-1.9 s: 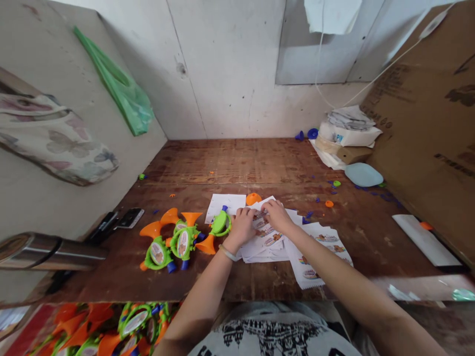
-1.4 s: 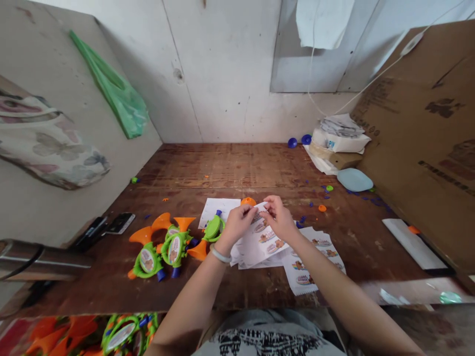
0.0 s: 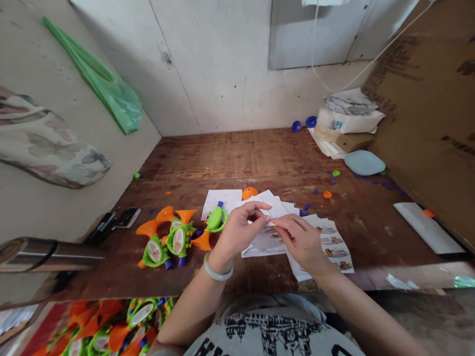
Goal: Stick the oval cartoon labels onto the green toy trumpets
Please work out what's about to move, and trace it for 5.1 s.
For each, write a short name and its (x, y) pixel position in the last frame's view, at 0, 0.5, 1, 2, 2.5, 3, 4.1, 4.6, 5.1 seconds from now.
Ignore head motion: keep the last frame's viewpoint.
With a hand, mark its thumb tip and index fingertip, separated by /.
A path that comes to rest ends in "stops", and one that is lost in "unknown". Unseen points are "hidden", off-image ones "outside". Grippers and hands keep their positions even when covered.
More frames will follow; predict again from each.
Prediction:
green toy trumpet with orange bell: (216, 220) (216, 220) (216, 220) (219, 217) (287, 213) (273, 211) (261, 213) (262, 213) (266, 214)
oval cartoon label: hidden hidden hidden hidden (311, 170) (295, 175) (267, 221) stops
oval cartoon label: hidden hidden hidden hidden (331, 169) (327, 166) (290, 177) (294, 170) (308, 167)
partly used label sheet: (265, 235) (259, 244) (263, 235) (240, 243) stops
left hand: (271, 217)/(272, 209) (258, 205)/(259, 197) (263, 217)/(270, 208) (218, 225)/(215, 207) (259, 225)/(240, 200) (267, 223)/(259, 196) (263, 224)/(254, 207) (263, 225)/(252, 208) (260, 217)/(252, 198)
right hand: (277, 224)/(270, 223) (278, 244)/(273, 234) (276, 237)/(274, 220) (273, 241)/(290, 215) (303, 190)/(327, 175) (300, 195)/(329, 178) (278, 215)/(300, 187) (278, 209)/(278, 208) (289, 200)/(311, 174)

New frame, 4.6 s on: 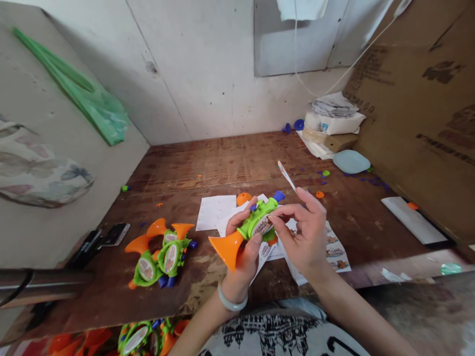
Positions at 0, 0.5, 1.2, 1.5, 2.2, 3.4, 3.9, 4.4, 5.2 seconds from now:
green toy trumpet with orange bell: (258, 222) (261, 222) (282, 221) (283, 221) (276, 221) (176, 233) (177, 239) outside hidden
green toy trumpet with orange bell: (146, 268) (146, 268) (146, 268) (146, 268) (146, 268) (146, 268) (134, 287) hidden hidden
green toy trumpet with orange bell: (171, 257) (171, 257) (171, 257) (171, 257) (171, 257) (171, 257) (166, 302) outside hidden
oval cartoon label: (286, 176) (299, 171) (287, 219) (285, 226) (280, 227) (174, 231) (178, 236) hidden hidden
partly used label sheet: (261, 255) (261, 255) (261, 255) (261, 255) (261, 255) (261, 255) (261, 255) (261, 255) (248, 264)
left hand: (260, 234)/(247, 216) (256, 225)/(247, 206) (281, 232)/(272, 202) (284, 242)/(274, 202) (279, 233)/(272, 205) (181, 230)/(170, 233) (175, 228)/(175, 233) outside (259, 278)/(250, 250)
right hand: (274, 215)/(274, 215) (284, 205)/(303, 178) (298, 224)/(299, 218) (294, 217)/(297, 219) (288, 217)/(289, 218) (263, 273)/(245, 251) (205, 267)/(188, 256) outside (259, 241)/(257, 226)

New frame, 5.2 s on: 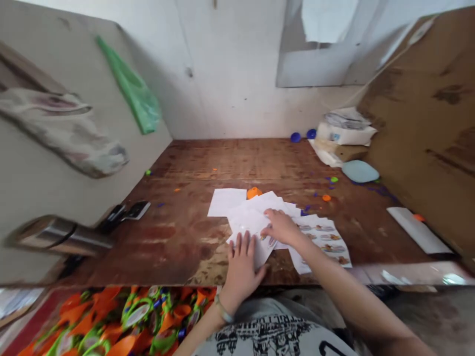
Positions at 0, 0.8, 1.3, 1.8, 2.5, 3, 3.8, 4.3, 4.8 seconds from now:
partly used label sheet: (256, 237) (315, 235) (330, 237) (360, 251) (351, 242) (347, 242) (348, 241) (342, 232) (327, 215)
stack of cartoon label sheets: (321, 243) (321, 243) (327, 244) (353, 254) (345, 241) (339, 244) (343, 245) (336, 233) (319, 222)
left hand: (261, 263)/(255, 237) (297, 248)/(295, 246) (323, 254)/(313, 239) (322, 255)/(318, 235) (317, 239)/(314, 233) (322, 243)/(316, 229) (318, 245)/(317, 236) (318, 240)/(317, 230) (304, 220)/(296, 215)
right hand: (264, 230)/(263, 216) (327, 231)/(331, 227) (342, 241)/(340, 236) (359, 259)/(351, 256) (349, 247)/(345, 252) (353, 250)/(344, 248) (355, 251)/(347, 247) (354, 242)/(344, 242) (368, 248)/(337, 229)

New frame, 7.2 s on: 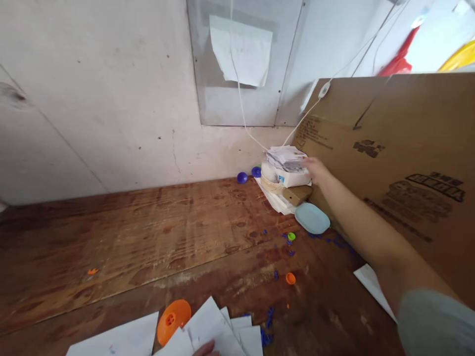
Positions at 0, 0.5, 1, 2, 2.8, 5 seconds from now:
pile of white backing sheets: (212, 336) (212, 336) (212, 336) outside outside hidden
white backing sheet: (115, 340) (115, 340) (115, 340) outside outside hidden
light blue plastic lid: (312, 218) (318, 188) (288, 150) (296, 151) stops
right hand: (298, 162)/(296, 164) (325, 192)/(323, 192) (275, 174)/(276, 169) outside/(196, 317) (189, 346)/(197, 307) unknown

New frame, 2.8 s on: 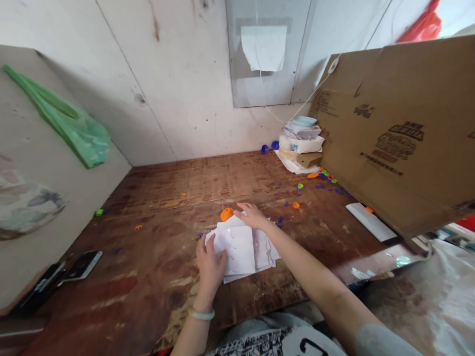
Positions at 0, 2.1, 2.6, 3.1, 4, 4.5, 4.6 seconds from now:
pile of white backing sheets: (249, 245) hidden hidden (234, 253) (236, 259) stops

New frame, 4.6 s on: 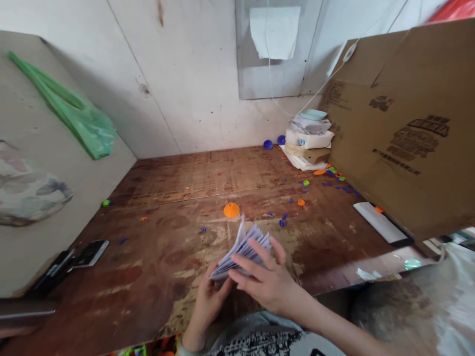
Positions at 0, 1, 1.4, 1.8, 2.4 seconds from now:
left hand: (232, 273)/(229, 261) (231, 265)/(225, 256) (229, 267)/(228, 262) (230, 266)/(228, 259) (226, 262)/(224, 261)
right hand: (242, 282)/(226, 273) (251, 253)/(254, 241) (252, 253)/(263, 223) (249, 260)/(240, 252) (259, 258)/(258, 251)

